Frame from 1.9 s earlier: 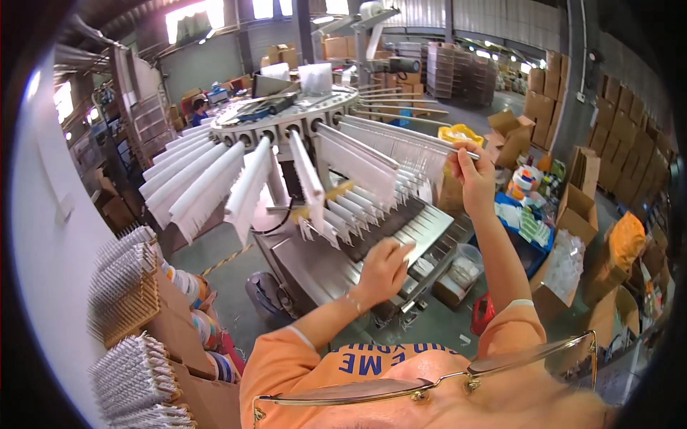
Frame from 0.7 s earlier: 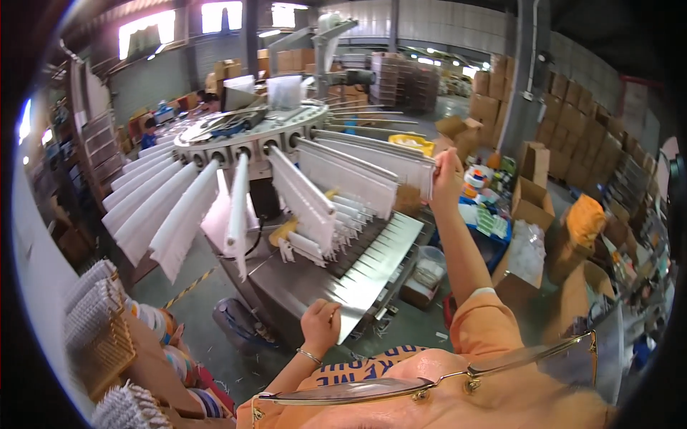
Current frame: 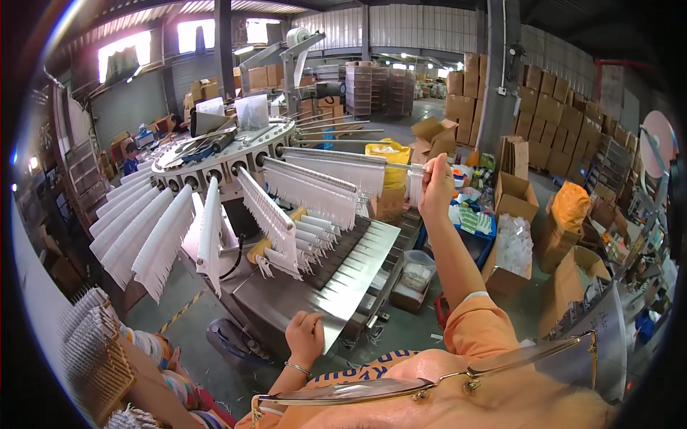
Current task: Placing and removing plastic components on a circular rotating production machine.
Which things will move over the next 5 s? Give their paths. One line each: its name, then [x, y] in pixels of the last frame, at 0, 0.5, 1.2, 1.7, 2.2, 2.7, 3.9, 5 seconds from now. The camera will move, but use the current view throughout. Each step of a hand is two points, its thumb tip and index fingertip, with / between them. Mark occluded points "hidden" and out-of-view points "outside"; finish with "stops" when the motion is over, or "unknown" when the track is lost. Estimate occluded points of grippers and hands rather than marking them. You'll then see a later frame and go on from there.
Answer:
long metal rod: [376, 163] [399, 166] [409, 269] [372, 272] [341, 287] [337, 286] [361, 278] [357, 270]
row of white plastic pieces: hidden hidden hidden hidden hidden hidden [361, 282] [347, 273]
left hand: [318, 322]/[320, 319] [319, 319]/[321, 316] [387, 295]/[393, 272] [374, 282]/[363, 258] [268, 267]/[260, 264] [280, 276]/[272, 273] [267, 257]/[273, 258] [269, 254]/[274, 254]
right hand: [445, 156]/[430, 172] [471, 165]/[456, 179] [457, 252]/[441, 257] [395, 312]/[392, 305] [401, 304]/[393, 297] [375, 304]/[369, 294] [407, 285]/[399, 284] [409, 280]/[398, 279]

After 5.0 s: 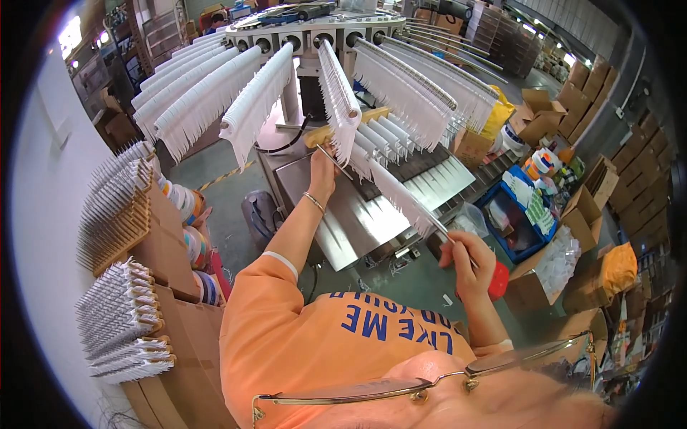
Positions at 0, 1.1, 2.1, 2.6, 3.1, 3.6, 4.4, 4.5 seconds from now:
long metal rod: [413, 202] [480, 236] [485, 268] [497, 266] [531, 188] [510, 92] [460, 64] [455, 63]
row of white plastic pieces: [401, 199] [481, 241] [481, 273] [495, 272] [534, 192] [521, 102] [468, 73] [456, 70]
left hand: [330, 144]/[336, 146] [426, 247]/[422, 260] [468, 221]/[476, 220] [456, 202]/[466, 204] [488, 139]/[492, 138] [475, 109]/[478, 85] [356, 220]/[358, 217] [351, 217]/[354, 215]
right hand: [461, 242]/[451, 235] [537, 253]/[538, 251] [510, 319]/[513, 314] [533, 321]/[535, 316] [575, 232]/[568, 226] [567, 135]/[557, 125] [521, 88]/[510, 99] [522, 88]/[510, 99]

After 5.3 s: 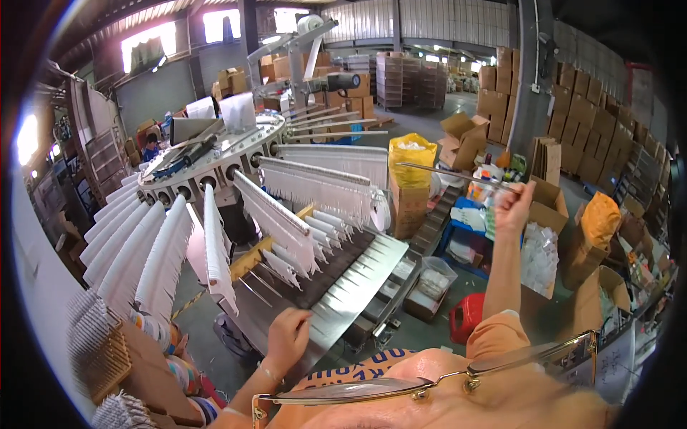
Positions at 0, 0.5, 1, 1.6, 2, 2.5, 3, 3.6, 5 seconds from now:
long metal rod: [459, 176] [391, 289] [366, 299] [349, 299] [361, 293] [360, 285] [361, 277] [409, 305] [443, 203]
row of white plastic pieces: hidden hidden hidden hidden [360, 298] [353, 288] [356, 281] [409, 307] [440, 212]
left hand: [309, 323]/[312, 317] [385, 299]/[389, 276] [330, 303]/[331, 290] [266, 258]/[276, 259] [297, 281]/[301, 272] [307, 272]/[311, 268] [311, 277]/[305, 251] [347, 313]/[344, 310] [392, 186]/[394, 186]
right hand: [528, 182]/[517, 194] [441, 279]/[432, 273] [402, 328]/[399, 323] [399, 326]/[393, 325] [406, 315]/[397, 317] [418, 305]/[405, 309] [420, 294]/[409, 296] [476, 288]/[472, 283] [488, 206]/[487, 203]

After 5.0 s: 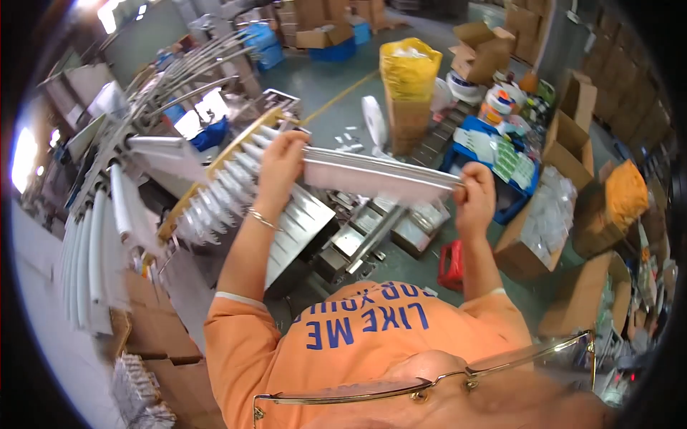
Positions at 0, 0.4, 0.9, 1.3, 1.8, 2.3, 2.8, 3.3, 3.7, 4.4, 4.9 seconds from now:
long metal rod: [381, 166] [363, 128] [269, 69] [220, 85] [219, 86] [294, 70] [322, 232] [274, 242] [241, 288] [226, 277] [233, 293]
row of white plastic pieces: [378, 179] [360, 145] [262, 90] [219, 104] [213, 106] [206, 119] stops
left hand: [300, 140]/[307, 139] [271, 118]/[274, 112] [267, 175]/[261, 151] [249, 290]/[235, 274] [264, 307]/[245, 286] [251, 309]/[234, 286] [297, 259]/[299, 224] [273, 250]/[272, 215] [204, 241]/[207, 237] [204, 229]/[198, 213] [209, 237]/[203, 229]
right hand: [467, 177]/[465, 172] [476, 134]/[467, 129] [372, 53]/[357, 53] [301, 48]/[289, 61] [302, 48]/[292, 71] [378, 46]/[370, 66] [396, 179]/[383, 198] [295, 302]/[286, 295] [288, 334]/[280, 331] [266, 312]/[251, 307] [276, 333]/[263, 328]

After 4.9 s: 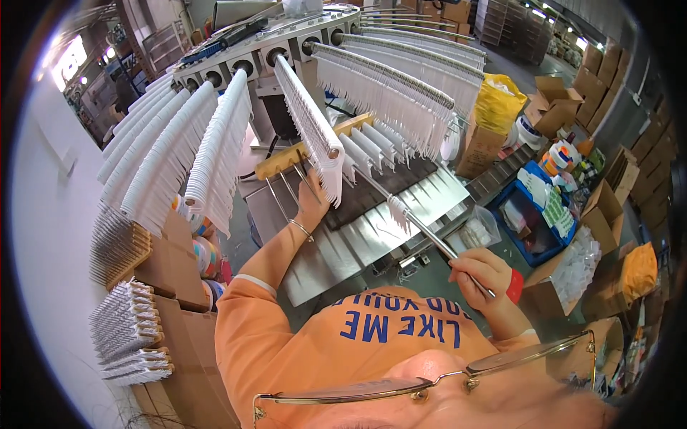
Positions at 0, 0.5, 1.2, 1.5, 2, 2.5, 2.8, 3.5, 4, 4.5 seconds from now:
long metal rod: [421, 225] [393, 209] [418, 205] [436, 213] [424, 195] [474, 225] [503, 175] [512, 138] [531, 157] [527, 138]
row of white plastic pieces: hidden [359, 176] [389, 184] [434, 215] [416, 192] [470, 230] [493, 184] [513, 149] [530, 162] [523, 147]
left hand: [329, 178]/[326, 167] [333, 165]/[341, 163] [347, 156]/[356, 154] [371, 193]/[371, 172] [368, 188]/[371, 149] [416, 229]/[408, 227] [471, 207]/[470, 222] [526, 151]/[531, 141] [513, 117]/[511, 106] [488, 116]/[489, 116]
right hand: [457, 271]/[457, 261] [421, 246]/[419, 236] [444, 249]/[442, 238] [496, 271]/[481, 263] [480, 256]/[472, 251] [533, 218]/[530, 213] [544, 160]/[540, 157] [550, 169]/[550, 165] [570, 179]/[570, 176] [570, 150]/[563, 149]

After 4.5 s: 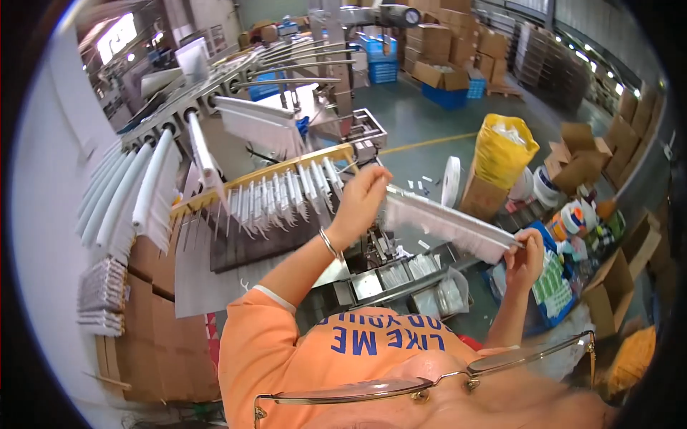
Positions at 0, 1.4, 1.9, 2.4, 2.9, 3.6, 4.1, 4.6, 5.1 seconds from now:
long metal rod: [453, 214] [299, 80] [314, 84] [460, 164] [390, 244] [266, 314] [280, 261] [241, 281] [233, 267]
row of white plastic pieces: [448, 226] [305, 91] [299, 110] stops
left hand: [385, 182]/[390, 182] [262, 303]/[260, 290] [259, 303]/[257, 296] [287, 264]/[280, 267] [319, 255]/[312, 259] [265, 308]/[266, 334] [272, 267]/[293, 267] [241, 192]/[248, 197] [240, 218]/[249, 216]
right hand: [536, 234]/[526, 233] [378, 68]/[366, 89] [388, 73]/[375, 92] [520, 174]/[509, 188] [487, 233]/[472, 251] [348, 303]/[336, 302] [279, 326]/[272, 320] [263, 346]/[258, 335] [250, 314]/[243, 302]

